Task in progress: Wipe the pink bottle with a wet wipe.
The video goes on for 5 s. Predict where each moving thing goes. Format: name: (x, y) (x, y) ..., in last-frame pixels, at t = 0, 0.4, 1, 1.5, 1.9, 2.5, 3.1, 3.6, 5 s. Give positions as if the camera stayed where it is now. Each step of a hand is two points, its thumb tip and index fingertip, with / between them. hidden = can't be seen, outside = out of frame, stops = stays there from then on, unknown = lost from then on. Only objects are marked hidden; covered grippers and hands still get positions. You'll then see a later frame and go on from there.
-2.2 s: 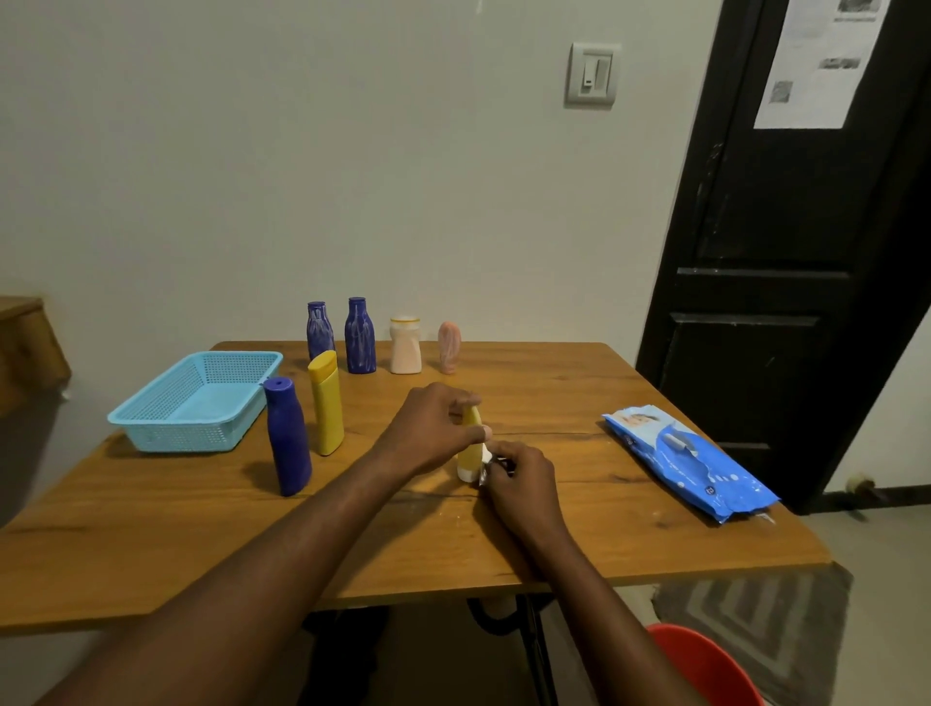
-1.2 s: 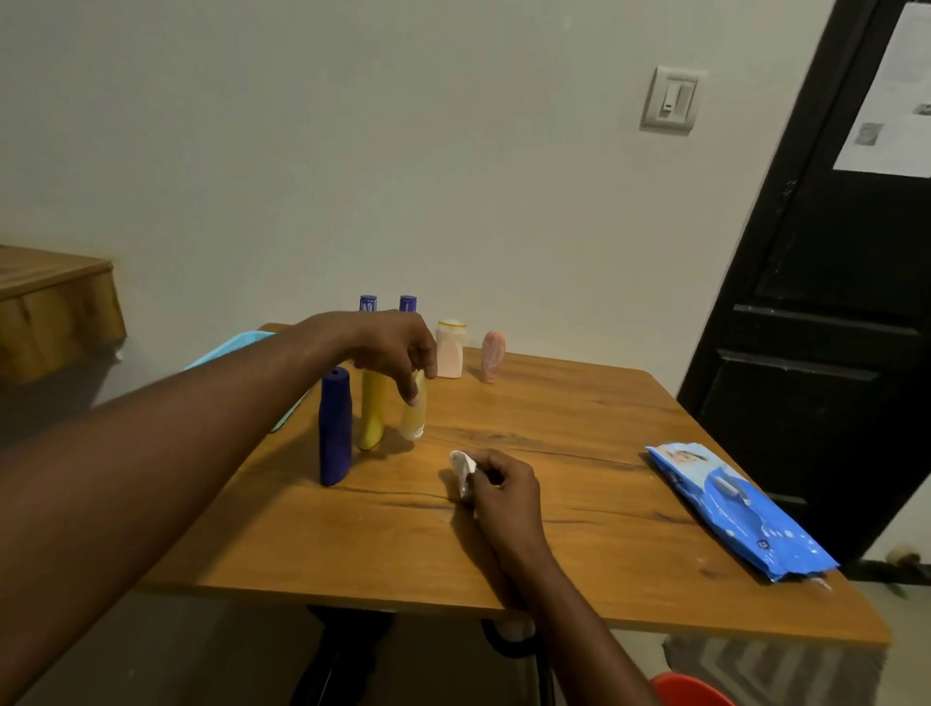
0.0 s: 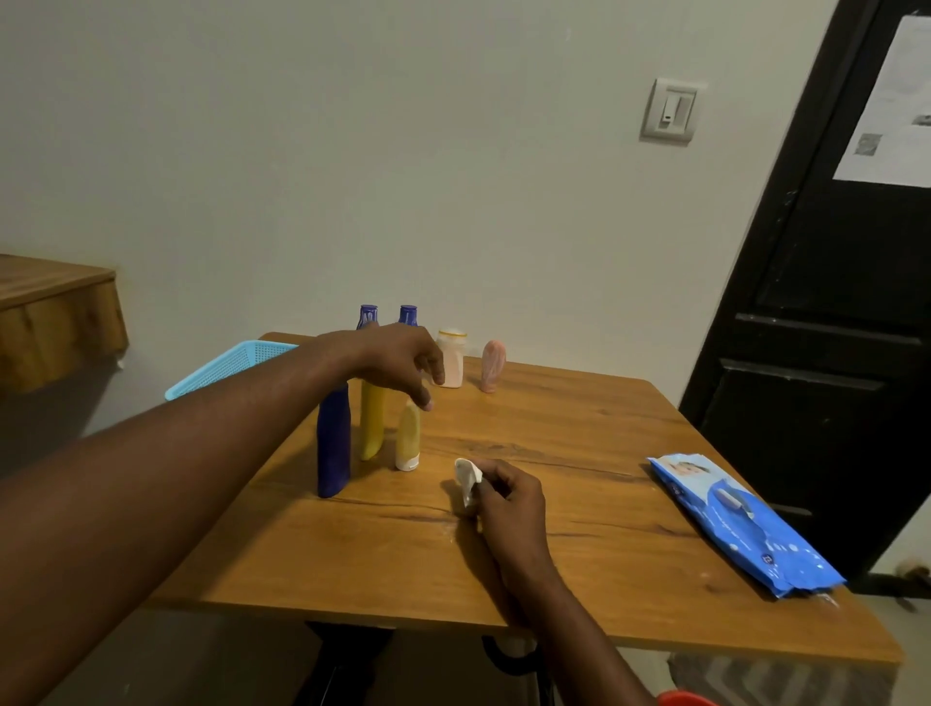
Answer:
crumpled white wet wipe: (467, 479) (518, 443) (518, 414) (519, 414) (538, 421) (549, 477) (543, 489) (545, 455) (528, 511)
pink bottle: (493, 365) (493, 365) (495, 363) (498, 368) (508, 403) (532, 472) (530, 479) stops
left hand: (436, 400)/(444, 377) (492, 354)/(494, 348) (490, 342)/(498, 332) (500, 346)/(500, 340) (518, 369)/(515, 366) (549, 424)/(544, 418) (537, 453)/(544, 434) (547, 456)/(558, 443) (545, 454)/(544, 442)
right hand: (478, 475)/(459, 464) (518, 436)/(508, 434) (520, 414)/(512, 406) (522, 415)/(514, 404) (543, 415)/(537, 407) (555, 475)/(539, 459) (546, 485)/(529, 468) (552, 451)/(553, 430) (535, 502)/(528, 495)

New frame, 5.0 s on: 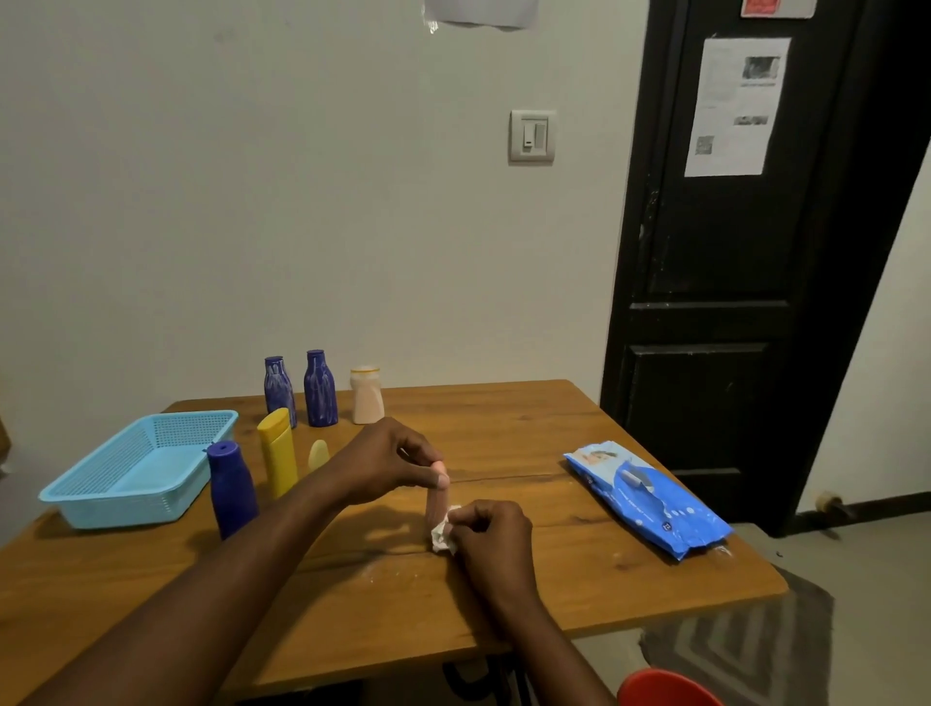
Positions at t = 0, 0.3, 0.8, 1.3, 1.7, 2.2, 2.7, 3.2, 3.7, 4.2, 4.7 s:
crumpled white wet wipe: (444, 534) (450, 499) (441, 532) (450, 502) (434, 447) (442, 452) (448, 503) (470, 487) (453, 497) (446, 492) (444, 464)
left hand: (448, 475)/(447, 463) (449, 475)/(448, 463) (450, 475)/(447, 465) (446, 477)/(447, 464) (440, 477)/(443, 470) (449, 486)/(446, 471) (445, 488)/(445, 465) (429, 478)/(457, 457) (434, 475)/(438, 457) (436, 477)/(442, 444) (432, 454)/(445, 458)
right hand: (450, 524)/(441, 518) (457, 481)/(447, 470) (446, 519)/(438, 516) (456, 495)/(443, 480) (438, 479)/(419, 461) (451, 468)/(432, 455) (446, 504)/(431, 508) (468, 495)/(461, 487) (453, 507)/(445, 492) (449, 496)/(440, 483) (449, 464)/(441, 452)

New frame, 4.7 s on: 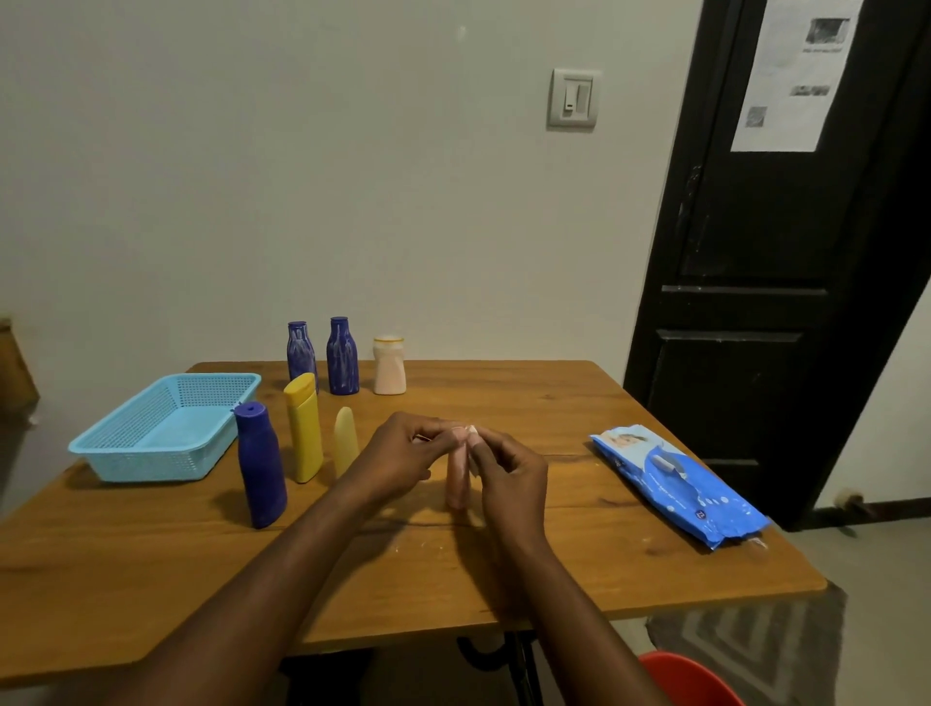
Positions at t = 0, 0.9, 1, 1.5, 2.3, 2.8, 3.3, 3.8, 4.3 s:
crumpled white wet wipe: (473, 438) (464, 492) (467, 470) (452, 501) (469, 494) (432, 498) (350, 521) (326, 526) (342, 523)
pink bottle: (457, 470) (454, 469) (454, 469) (455, 467) (452, 476) (413, 474) (324, 493) (308, 492) (311, 487)
left hand: (461, 428)/(474, 433) (462, 427)/(470, 429) (462, 428)/(470, 430) (463, 428)/(470, 437) (475, 437)/(473, 451) (434, 452)/(434, 428) (330, 472)/(350, 435) (312, 473)/(332, 437) (329, 455)/(330, 412)
right hand: (478, 439)/(471, 426) (471, 480)/(455, 470) (472, 461)/(460, 448) (463, 483)/(452, 475) (482, 484)/(457, 474) (446, 484)/(427, 464) (361, 500)/(345, 480) (333, 504)/(316, 494) (357, 506)/(341, 487)

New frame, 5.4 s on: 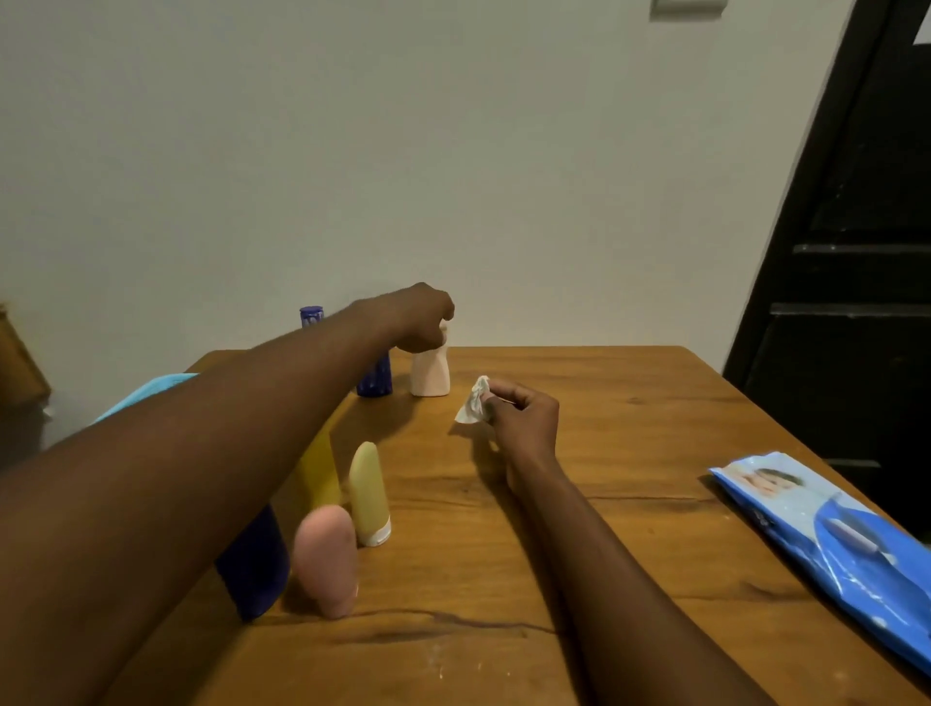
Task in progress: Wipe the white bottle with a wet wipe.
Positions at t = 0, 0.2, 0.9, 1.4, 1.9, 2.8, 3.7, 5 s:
crumpled white wet wipe: (474, 402) (474, 401) (529, 426) (580, 535) (577, 589) (596, 596) (575, 595) (575, 546)
white bottle: (431, 362) (432, 365) (496, 437) (554, 572) (554, 591) (532, 601) (499, 585) (535, 603)
left hand: (442, 333)/(449, 308) (433, 339)/(441, 320) (514, 390)/(500, 369) (593, 495)/(568, 470) (576, 513)/(559, 494) (565, 560)/(570, 542) (506, 619)/(544, 536) (585, 535)/(512, 510)
right hand: (486, 398)/(485, 384) (485, 397)/(485, 383) (543, 423)/(542, 401) (596, 530)/(588, 507) (583, 563)/(564, 555) (610, 601)/(626, 554) (586, 594)/(596, 563) (582, 556)/(580, 512)

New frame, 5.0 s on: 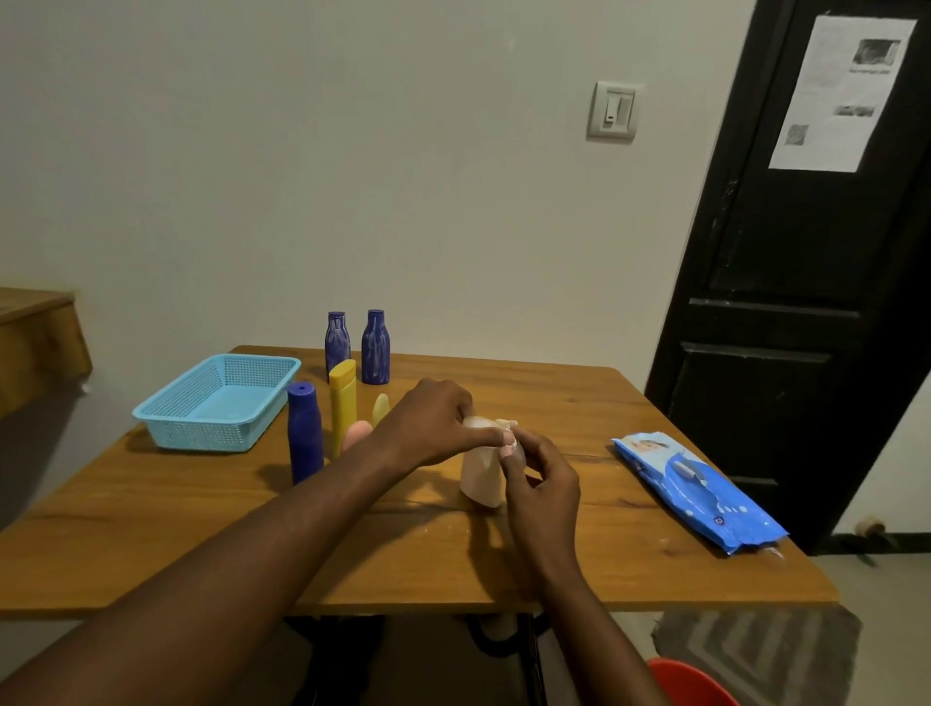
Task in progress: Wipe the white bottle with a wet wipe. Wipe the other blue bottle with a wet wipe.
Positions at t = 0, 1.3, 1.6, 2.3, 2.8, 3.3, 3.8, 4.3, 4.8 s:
crumpled white wet wipe: (509, 441) (463, 460) (473, 511) (485, 488) (468, 464) (464, 471) (469, 470) (458, 365) (421, 363)
white bottle: (484, 464) (469, 473) (474, 471) (459, 472) (434, 417) (422, 437) (423, 420) stops
left hand: (513, 429)/(475, 427) (485, 409)/(457, 425) (489, 414)/(457, 418) (487, 416)/(453, 412) (460, 365)/(427, 351) (444, 385)/(416, 367) (467, 379)/(416, 368) (403, 315)/(400, 307) (385, 304)/(381, 305)
right hand: (512, 444)/(514, 425) (464, 458)/(462, 450) (475, 515)/(474, 504) (491, 478)/(477, 473) (473, 453)/(464, 444) (469, 463)/(460, 454) (473, 465)/(464, 456) (462, 358)/(458, 349) (424, 356)/(421, 351)

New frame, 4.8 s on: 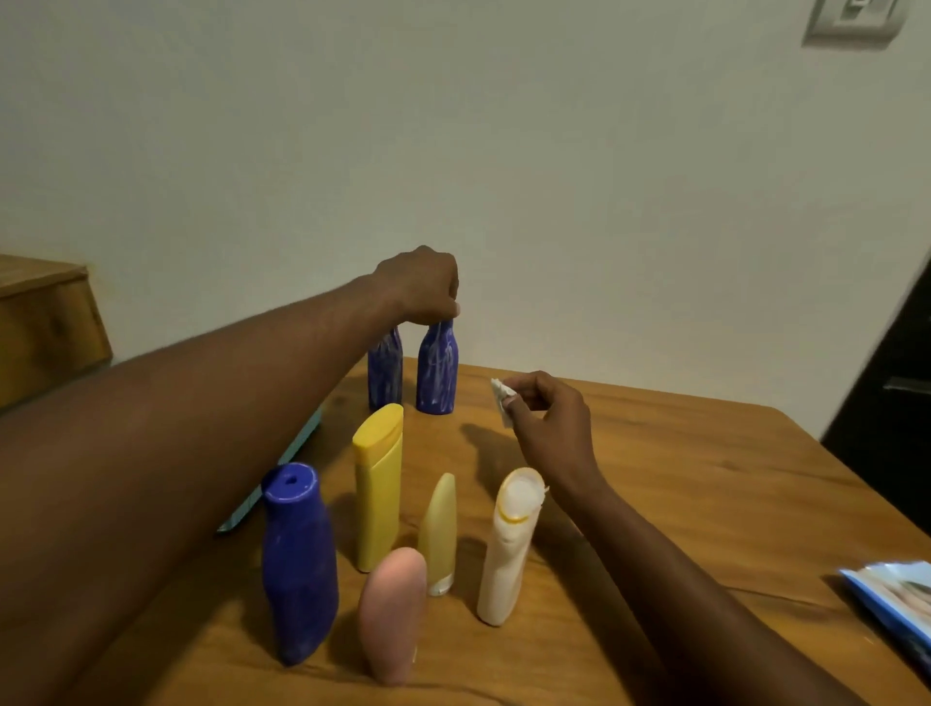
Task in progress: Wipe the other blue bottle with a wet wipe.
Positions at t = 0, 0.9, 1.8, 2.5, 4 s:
crumpled white wet wipe: (503, 400) (655, 403) outside outside outside
streaked dark blue bottle: (436, 362) (704, 396) hidden hidden hidden
left hand: (455, 305)/(448, 306) (635, 282)/(603, 281) outside/(823, 618) (922, 623)/(845, 644) outside/(888, 650)
right hand: (508, 390)/(504, 380) (671, 386)/(661, 369) outside/(870, 697) outside/(892, 658) outside/(877, 670)

